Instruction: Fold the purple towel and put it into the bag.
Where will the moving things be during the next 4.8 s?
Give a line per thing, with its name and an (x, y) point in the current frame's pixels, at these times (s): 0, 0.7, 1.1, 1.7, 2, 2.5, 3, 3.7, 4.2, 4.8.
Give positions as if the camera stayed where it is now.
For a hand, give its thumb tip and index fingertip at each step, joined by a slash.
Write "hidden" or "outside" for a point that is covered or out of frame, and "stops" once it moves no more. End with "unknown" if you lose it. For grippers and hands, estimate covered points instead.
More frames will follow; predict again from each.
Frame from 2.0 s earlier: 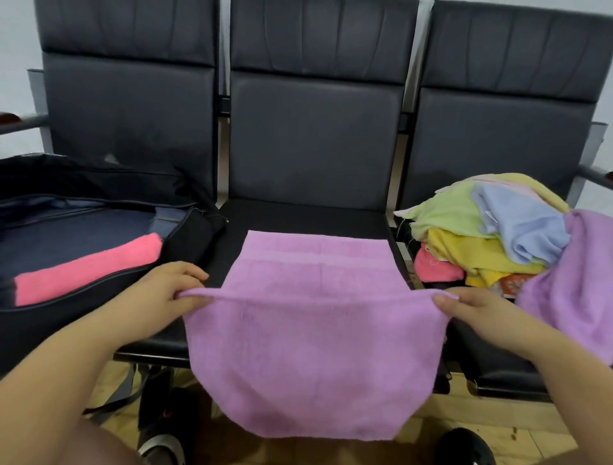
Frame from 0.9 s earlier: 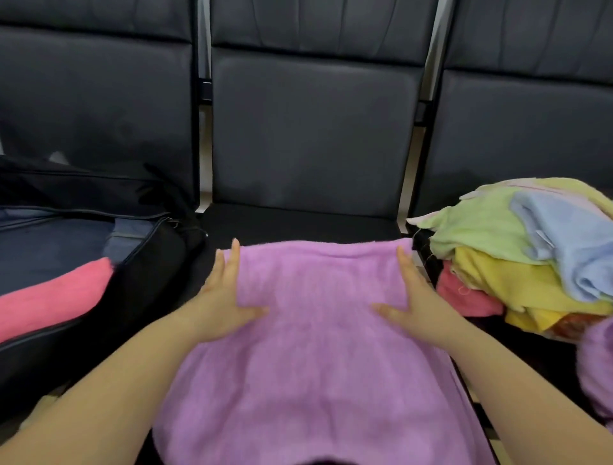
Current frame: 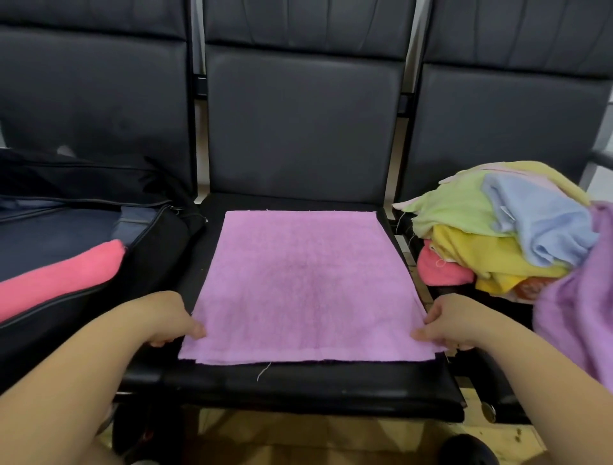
purple towel: (308, 288) (315, 288) (314, 289) (313, 262) (320, 258) (311, 324) (308, 307) (315, 344) (312, 339) (316, 299)
left hand: (201, 333)/(176, 338) (207, 316)/(206, 319) (211, 349)/(196, 361) (172, 238)/(183, 222) outside (188, 221)/(197, 222) (206, 198)/(215, 195) (194, 427)/(200, 403) (264, 344)/(244, 302) (222, 389)/(217, 356)
right hand: (412, 338)/(430, 335) (438, 310)/(441, 315) (426, 340)/(442, 347) (463, 239)/(450, 240) outside (431, 231)/(426, 227) (422, 221)/(415, 212) (438, 363)/(441, 370) (355, 338)/(377, 299) (281, 340)/(273, 335)

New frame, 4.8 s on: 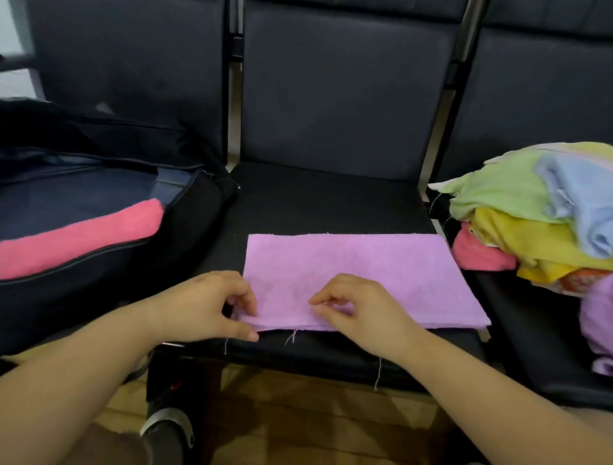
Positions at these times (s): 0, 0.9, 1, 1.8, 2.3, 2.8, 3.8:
purple towel: (354, 270) (298, 320) (307, 314) (388, 298) (379, 299) (367, 311) (336, 302)
left hand: (261, 347)/(254, 317) (218, 323)/(207, 304) (221, 302)/(207, 295) (336, 268)/(324, 241) (341, 312)/(330, 262) (313, 295)/(292, 303) (316, 272)/(290, 269)
right hand: (316, 308)/(308, 303) (271, 287)/(263, 284) (303, 280)/(300, 284) (449, 287)/(461, 296) (398, 298)/(398, 265) (392, 361)/(387, 298) (349, 289)/(358, 265)

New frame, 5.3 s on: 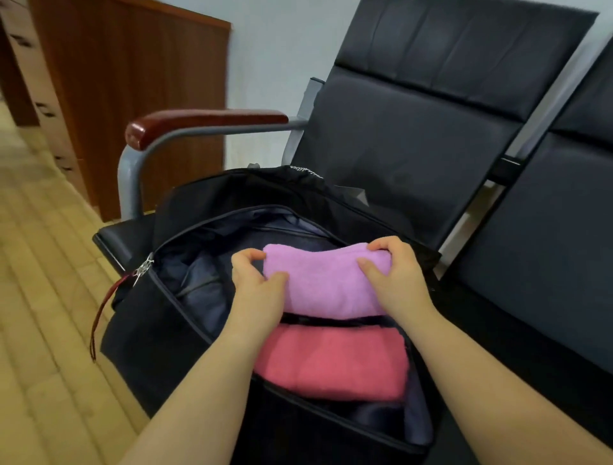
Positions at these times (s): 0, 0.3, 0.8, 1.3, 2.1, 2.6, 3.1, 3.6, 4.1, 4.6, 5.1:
purple towel: (326, 282) (321, 305) (331, 306) (346, 317) stops
left hand: (277, 273)/(265, 252) (276, 295)/(274, 280) (312, 304)/(288, 279) outside unknown
right hand: (364, 263)/(367, 250) (355, 288)/(359, 284) (353, 304)/(361, 277) outside unknown

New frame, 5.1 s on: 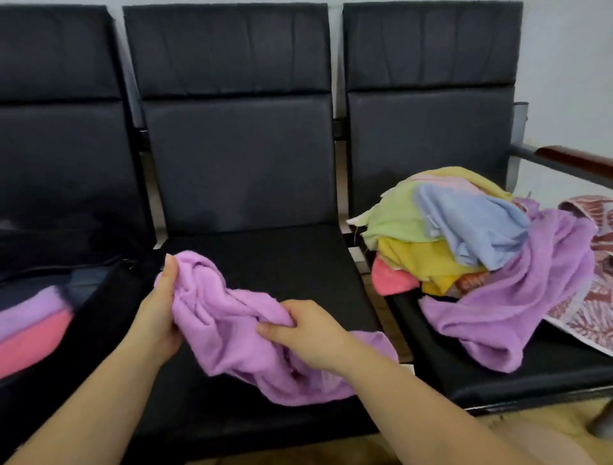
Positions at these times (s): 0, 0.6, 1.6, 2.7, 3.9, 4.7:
purple towel: (249, 340) (187, 440) (242, 424) outside (273, 378) (271, 311)
left hand: (177, 246)/(214, 273) (218, 368)/(221, 361) (239, 359)/(233, 368) (149, 390)/(134, 424) (160, 300)/(167, 303) (227, 271)/(215, 268)
right hand: (259, 325)/(263, 330) (233, 382)/(240, 371) (260, 373)/(264, 365) (337, 379)/(365, 383) (331, 280)/(345, 264) (296, 256)/(309, 248)

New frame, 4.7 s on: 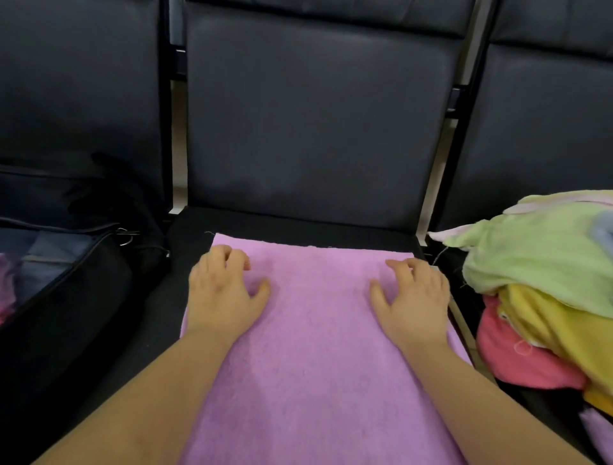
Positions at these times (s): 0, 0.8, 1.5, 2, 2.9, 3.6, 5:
purple towel: (318, 355) (329, 460) outside outside outside (325, 416) outside
left hand: (263, 277)/(247, 269) (188, 443)/(173, 380) outside outside (103, 319)/(130, 334) outside/(222, 334) outside
right hand: (372, 280)/(386, 268) outside/(477, 400) outside outside (574, 354)/(551, 356) (401, 438)/(429, 343) outside

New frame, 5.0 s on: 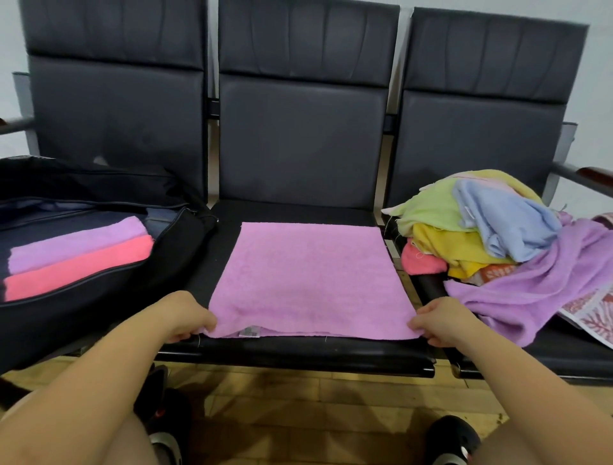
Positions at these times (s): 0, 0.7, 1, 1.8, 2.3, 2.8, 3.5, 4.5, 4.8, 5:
purple towel: (312, 282) (318, 226) (324, 264) (314, 253) (313, 267) (312, 266) (296, 274) (316, 269) (327, 281) (324, 299)
left hand: (205, 330)/(195, 332) (154, 141)/(169, 163) (164, 143)/(170, 121) (223, 211)/(236, 191) (222, 277)/(225, 280) (238, 293)/(238, 275) (231, 286)/(212, 298) (275, 216)/(279, 213) (309, 232)/(313, 219) (301, 274)/(298, 256)
right hand: (414, 329)/(413, 326) (514, 179)/(484, 173) (477, 152)/(478, 134) (407, 225)/(414, 220) (390, 280)/(396, 289) (312, 293)/(308, 293) (214, 304)/(232, 301) (349, 240)/(350, 248) (370, 251)/(376, 256) (368, 266)/(377, 257)

